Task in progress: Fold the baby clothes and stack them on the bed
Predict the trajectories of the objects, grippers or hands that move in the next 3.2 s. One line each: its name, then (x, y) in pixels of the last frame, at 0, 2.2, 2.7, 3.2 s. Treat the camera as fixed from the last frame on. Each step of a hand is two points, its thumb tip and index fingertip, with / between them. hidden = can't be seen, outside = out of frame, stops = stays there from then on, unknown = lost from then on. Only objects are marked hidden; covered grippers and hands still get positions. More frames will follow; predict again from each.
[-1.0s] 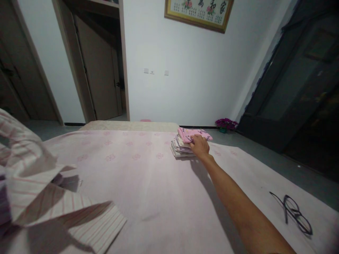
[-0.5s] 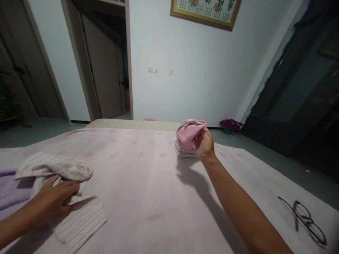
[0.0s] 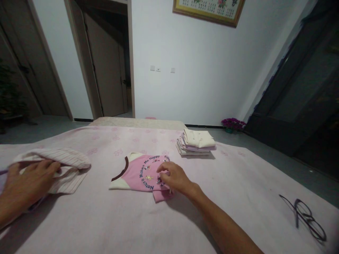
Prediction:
white striped shirt: (63, 169) (75, 158) stops
pink printed baby shirt: (146, 173) (53, 167) (53, 169) (52, 175)
cream patterned garment with lilac trim: (199, 138) (200, 136) (198, 136) (164, 190)
right hand: (163, 176)/(158, 173) (198, 149)/(196, 141) (200, 140)/(199, 140) (171, 157)/(169, 160)

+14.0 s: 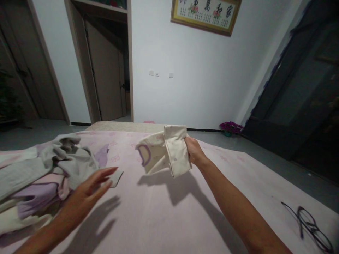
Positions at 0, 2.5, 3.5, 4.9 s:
cream long-sleeved top with purple collar: (165, 151) (39, 190) (27, 190) (27, 190)
left hand: (112, 181)/(115, 172) (61, 167)/(65, 158) (102, 216)/(108, 197) (91, 212)/(103, 200)
right hand: (183, 139)/(179, 142) (171, 185)/(169, 188) (197, 189)/(198, 178) (198, 189)/(200, 179)

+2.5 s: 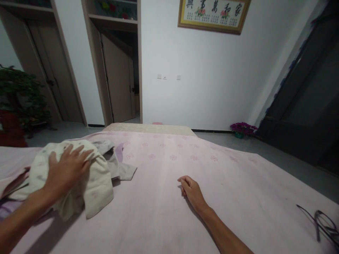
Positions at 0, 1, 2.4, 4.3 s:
grey baby garment: (114, 164) (114, 164) (114, 164) (95, 153)
cream long-sleeved top with purple collar: (77, 176) (69, 175) stops
left hand: (93, 159)/(94, 153) (121, 203)/(126, 187) (115, 196)/(123, 188) (111, 163)/(114, 164)
right hand: (181, 180)/(179, 182) (205, 187)/(207, 177) (207, 186)/(208, 178) (205, 185)/(205, 178)

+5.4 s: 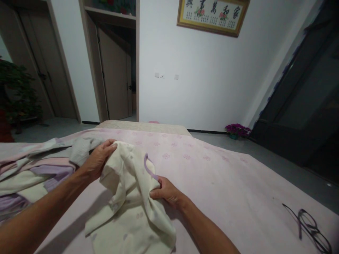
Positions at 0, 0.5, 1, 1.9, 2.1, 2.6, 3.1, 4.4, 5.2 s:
cream long-sleeved top with purple collar: (132, 201) (144, 195) (161, 195) (160, 199) (160, 199) (160, 197) (157, 197) (157, 199) (158, 195)
right hand: (151, 196)/(143, 184) (195, 175)/(199, 174) (193, 157)/(190, 151) (197, 166)/(196, 164) (199, 161)/(197, 156) (173, 179)/(176, 169) (182, 175)/(185, 167) (218, 167)/(218, 168) (185, 168)/(186, 161)

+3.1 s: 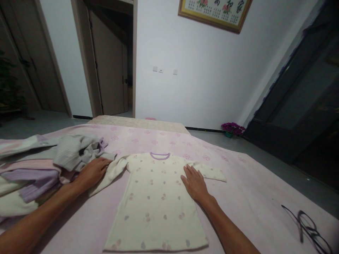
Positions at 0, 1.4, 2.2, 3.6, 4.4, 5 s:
right hand: (183, 177)/(185, 168) (219, 167)/(219, 169) (185, 169)/(186, 162) (206, 169)/(209, 164) (206, 169)/(209, 165) (207, 168)/(212, 165)

